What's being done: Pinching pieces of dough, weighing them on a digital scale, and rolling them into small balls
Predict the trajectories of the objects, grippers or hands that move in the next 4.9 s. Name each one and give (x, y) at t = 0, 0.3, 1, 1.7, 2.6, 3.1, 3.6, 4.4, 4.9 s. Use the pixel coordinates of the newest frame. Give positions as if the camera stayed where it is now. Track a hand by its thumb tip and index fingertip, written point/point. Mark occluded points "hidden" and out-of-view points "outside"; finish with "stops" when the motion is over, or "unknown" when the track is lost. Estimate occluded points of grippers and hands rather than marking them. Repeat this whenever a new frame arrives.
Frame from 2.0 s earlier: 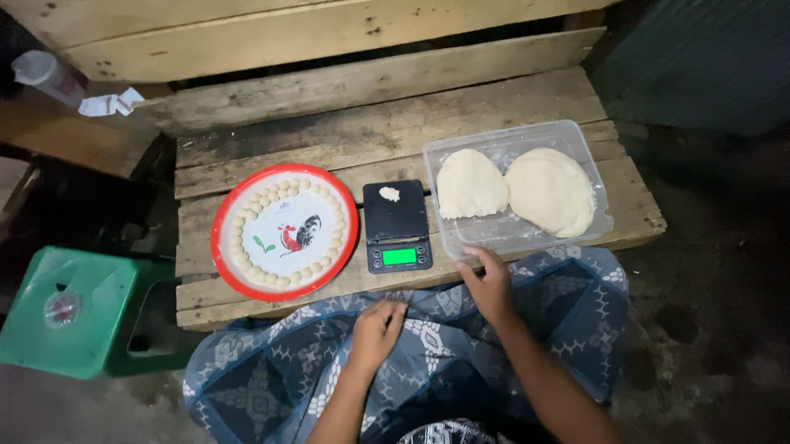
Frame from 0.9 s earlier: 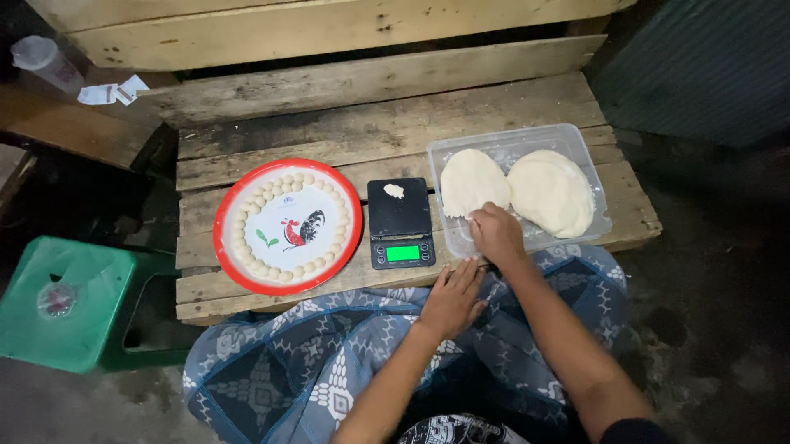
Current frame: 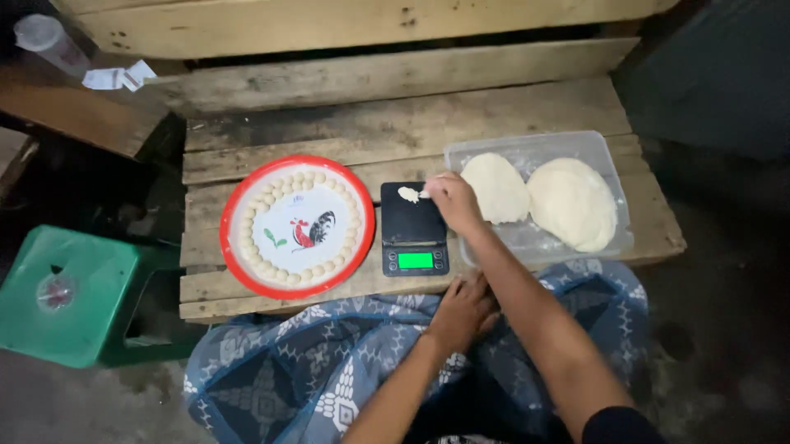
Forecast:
small dough piece: (409, 194) (406, 190) (410, 192) (412, 192) (510, 290) hidden hidden hidden hidden
left hand: (500, 313)/(492, 298) (499, 311)/(497, 292) (484, 315)/(490, 299) (412, 199)/(396, 180) (511, 301)/(512, 286) (490, 341)/(505, 319) (450, 323)/(480, 288) (502, 364)/(503, 314) (491, 352)/(502, 326)
right hand: (432, 183)/(427, 186) (407, 195)/(416, 190) (484, 286)/(490, 294) (488, 264)/(487, 259) (510, 261)/(492, 254) (521, 325)/(535, 283) (493, 441)/(488, 345) outside/(528, 368) (495, 386)/(505, 325)

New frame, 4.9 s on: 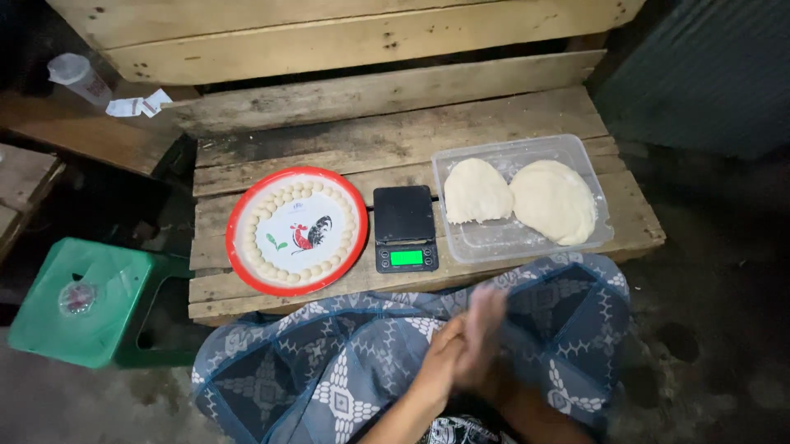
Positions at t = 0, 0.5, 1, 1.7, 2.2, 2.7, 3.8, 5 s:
small dough piece: hidden hidden (343, 283) (260, 211) hidden hidden hidden hidden
left hand: (471, 330)/(482, 308) (436, 312)/(460, 303) (356, 286)/(355, 272) (265, 223)/(253, 205) (270, 222)/(246, 210) (451, 334)/(442, 342) (488, 298)/(487, 264) (485, 298)/(487, 269)
right hand: (470, 354)/(478, 298) (446, 404)/(435, 345) (475, 330)/(476, 275) (465, 306)/(462, 272) (461, 301)/(457, 270) (466, 285)/(460, 268) (454, 220)/(455, 213) (466, 236)/(467, 234)

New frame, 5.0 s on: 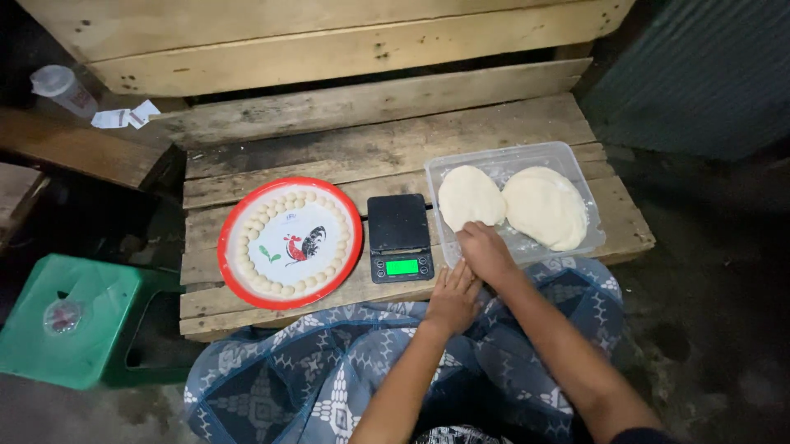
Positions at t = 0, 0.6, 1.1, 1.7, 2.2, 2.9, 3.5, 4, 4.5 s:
small dough piece: hidden (487, 246) (450, 278) (421, 251) (399, 230) stops
left hand: (480, 304)/(482, 275) (478, 300)/(485, 276) (450, 277)/(451, 281) (401, 228)/(398, 225) (415, 266)/(411, 271) (428, 331)/(429, 333) (426, 328)/(419, 336) (423, 329)/(423, 329) (427, 320)/(428, 329)
right hand: (461, 243)/(461, 240) (495, 255)/(502, 230) (460, 288)/(474, 255) (459, 269)/(482, 242) (462, 262)/(467, 245) (464, 234)/(464, 235) (435, 235)/(427, 231) (420, 221)/(421, 222) (481, 270)/(477, 268)

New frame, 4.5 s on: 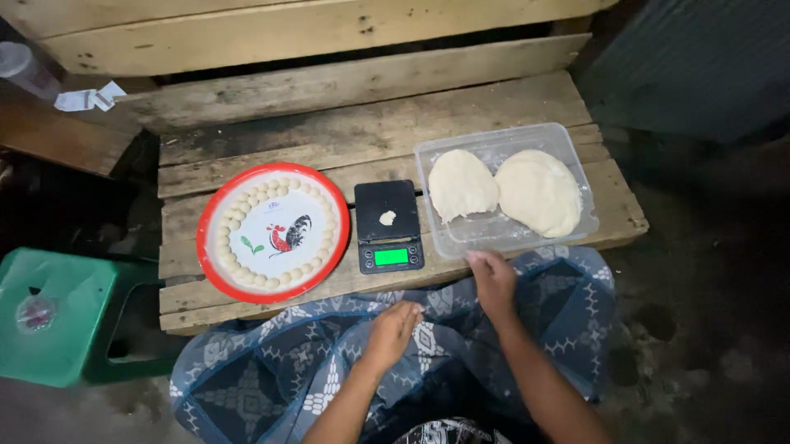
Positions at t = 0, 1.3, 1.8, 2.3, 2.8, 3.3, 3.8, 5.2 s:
left hand: (417, 312)/(418, 321) (424, 274)/(435, 274) (383, 237)/(381, 226) (386, 259)/(381, 250) (413, 293)/(392, 266) (416, 299)/(422, 295) (421, 302)/(426, 306) (399, 312)/(405, 300)
right hand: (473, 260)/(469, 258) (443, 277)/(430, 272) (485, 267)/(487, 250) (483, 254)/(497, 242) (468, 260)/(470, 257) (437, 295)/(433, 296) (426, 303)/(422, 300) (456, 211)/(454, 215)

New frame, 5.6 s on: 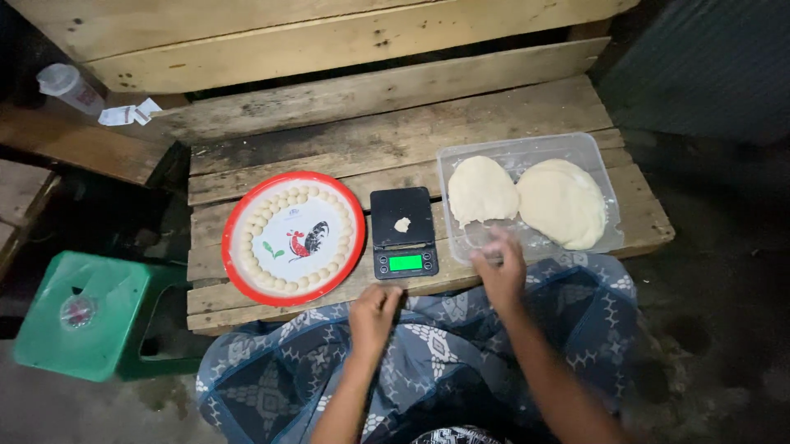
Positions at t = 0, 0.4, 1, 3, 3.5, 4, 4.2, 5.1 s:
small dough piece: (402, 224) (402, 224) (432, 244) hidden hidden hidden (428, 349) (310, 184)
left hand: (401, 290)/(395, 300) (398, 237)/(392, 245) (437, 257)/(434, 253) (461, 329)/(457, 330) (428, 323)/(447, 308) (441, 346)/(459, 321) (403, 328)/(426, 331) (313, 189)/(308, 175)
right hand: (470, 254)/(481, 255) (462, 274)/(456, 275) (482, 269)/(474, 251) (448, 362)/(462, 324) (436, 387)/(445, 331) (448, 356)/(451, 289) (428, 372)/(430, 299) (448, 297)/(456, 264)

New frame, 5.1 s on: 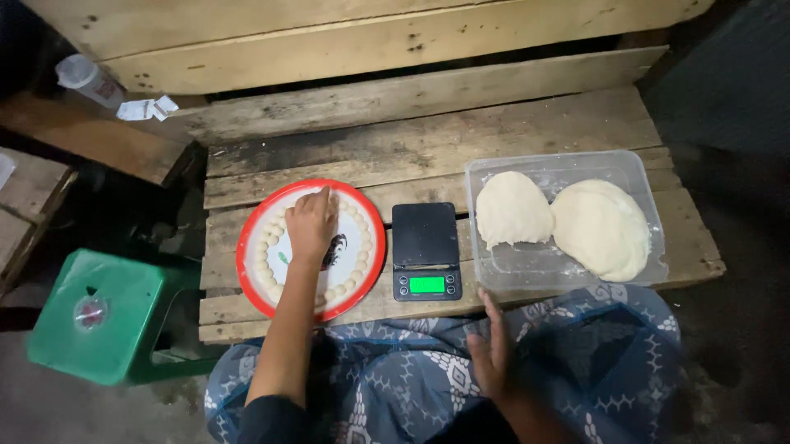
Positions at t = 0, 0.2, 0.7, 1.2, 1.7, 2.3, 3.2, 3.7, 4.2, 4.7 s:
small dough piece: hidden hidden hidden hidden hidden hidden hidden hidden (508, 268) (459, 241)
left hand: (332, 202)/(328, 187) (332, 210)/(318, 189) (437, 315)/(426, 322) outside (517, 377)/(534, 383) (514, 314)/(517, 295) (514, 328)/(518, 289) (514, 329)/(517, 290) (512, 327)/(519, 291) (512, 326)/(510, 299)
right hand: (474, 336)/(484, 298) (472, 333)/(479, 295) (446, 347)/(459, 352) (405, 357)/(410, 361) (456, 350)/(450, 338) (490, 262)/(478, 255) (504, 261)/(500, 258) (501, 244)/(502, 241) (504, 267)/(505, 260) (451, 245)/(451, 221)

